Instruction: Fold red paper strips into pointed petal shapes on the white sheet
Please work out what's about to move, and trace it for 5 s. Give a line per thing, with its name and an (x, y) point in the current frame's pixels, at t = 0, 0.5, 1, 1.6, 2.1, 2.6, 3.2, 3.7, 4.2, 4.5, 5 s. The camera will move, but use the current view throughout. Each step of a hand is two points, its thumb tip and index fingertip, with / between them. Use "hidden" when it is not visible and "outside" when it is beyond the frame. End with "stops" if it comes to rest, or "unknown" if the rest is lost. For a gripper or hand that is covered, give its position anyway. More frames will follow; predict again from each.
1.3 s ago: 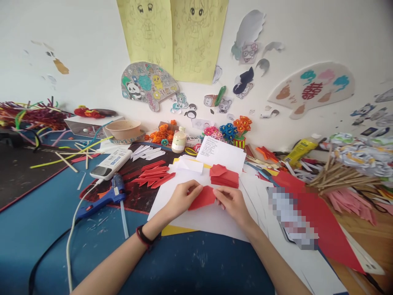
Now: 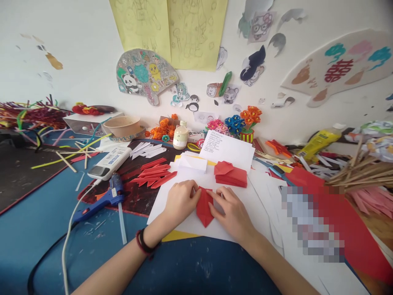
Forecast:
left hand: (198, 190)/(197, 193) (200, 190)/(201, 193) (195, 195)/(202, 194) (196, 196)/(201, 194) (200, 196)/(200, 200) (200, 197)/(198, 201) (199, 194)/(198, 197) (197, 198)/(204, 189) (197, 198)/(202, 194) (199, 197)/(201, 194) (201, 196)/(200, 202)
right hand: (214, 202)/(206, 191) (215, 201)/(207, 190) (214, 200)/(207, 188) (214, 201)/(205, 188) (213, 201)/(205, 188) (213, 200)/(204, 188) (214, 200)/(204, 189) (215, 193)/(214, 192) (214, 194)/(209, 193) (214, 195)/(207, 190) (213, 195)/(207, 191)

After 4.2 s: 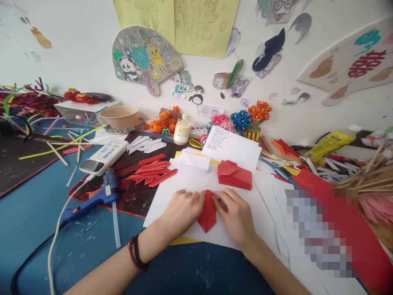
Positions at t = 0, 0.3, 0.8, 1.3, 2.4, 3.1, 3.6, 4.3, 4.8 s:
left hand: (198, 200)/(203, 195) (200, 199)/(202, 196) (203, 198)/(201, 204) (205, 200)/(204, 205) (205, 201)/(200, 208) (205, 201)/(204, 201) (206, 200)/(207, 201) (206, 200)/(207, 201) (206, 201)/(203, 203)

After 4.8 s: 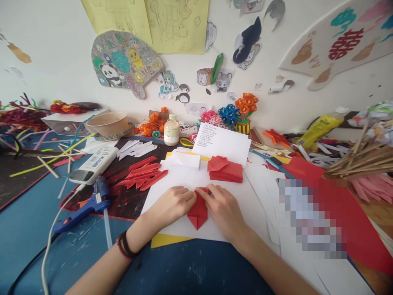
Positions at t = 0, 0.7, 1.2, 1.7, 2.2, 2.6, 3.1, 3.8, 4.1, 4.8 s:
left hand: (195, 199)/(193, 201) (192, 198)/(189, 203) (191, 198)/(188, 204) (190, 198)/(190, 201) (184, 202)/(191, 198) (183, 201)/(184, 209) (192, 196)/(191, 196) (191, 197)/(192, 197) (191, 197)/(193, 195) (190, 198)/(194, 193)
right hand: (208, 195)/(197, 188) (207, 195)/(192, 182) (211, 195)/(198, 184) (215, 196)/(203, 185) (214, 196)/(201, 185) (212, 197)/(198, 183) (204, 189)/(204, 189) (204, 195)/(195, 194) stops

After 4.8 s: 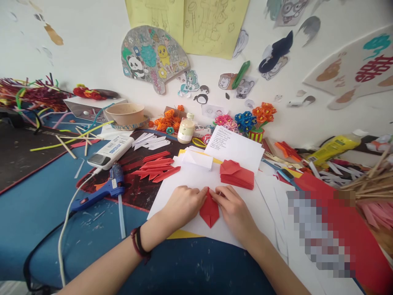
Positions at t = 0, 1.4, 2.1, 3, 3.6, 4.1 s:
left hand: (202, 197)/(205, 192) (202, 198)/(208, 190) (208, 198)/(204, 199) (209, 195)/(204, 196) (209, 191)/(205, 191) (211, 191)/(208, 192)
right hand: (218, 197)/(208, 193) (217, 199)/(211, 197) (219, 198)/(220, 208) (220, 200)/(221, 210) (215, 193)/(218, 202) (215, 195)/(217, 195)

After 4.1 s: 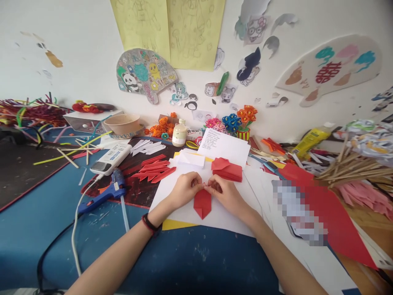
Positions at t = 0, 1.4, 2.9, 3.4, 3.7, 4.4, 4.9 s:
red folded paper piece: (203, 202) (205, 194) (206, 191) (205, 191) (206, 192) stops
right hand: (206, 186)/(209, 187) (212, 182)/(211, 185) (210, 187)/(213, 188) (215, 186)/(215, 192) (217, 186)/(217, 194) (215, 190)/(215, 196) (217, 189)/(213, 195)

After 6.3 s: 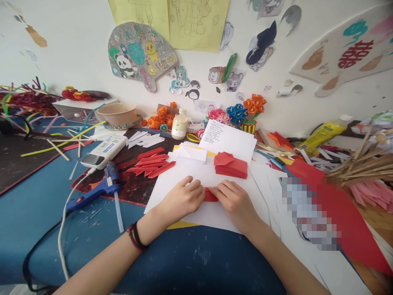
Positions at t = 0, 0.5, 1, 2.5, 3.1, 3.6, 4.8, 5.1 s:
red folded paper piece: (209, 195) (207, 195) (208, 196) (208, 196) (207, 195) (207, 196) (220, 188) (214, 193)
left hand: (200, 193)/(201, 193) (199, 189)/(198, 190) (201, 195)/(199, 195) (201, 196)/(200, 196) (189, 191)/(196, 194) (191, 186)/(193, 188) (214, 199)/(212, 196) (206, 195)/(205, 198)
right hand: (216, 191)/(211, 191) (217, 190)/(211, 191) (217, 191)/(208, 186) (216, 191)/(212, 189) (231, 196)/(217, 187) (229, 195)/(217, 189) (218, 194)/(214, 199) (218, 192)/(224, 200)

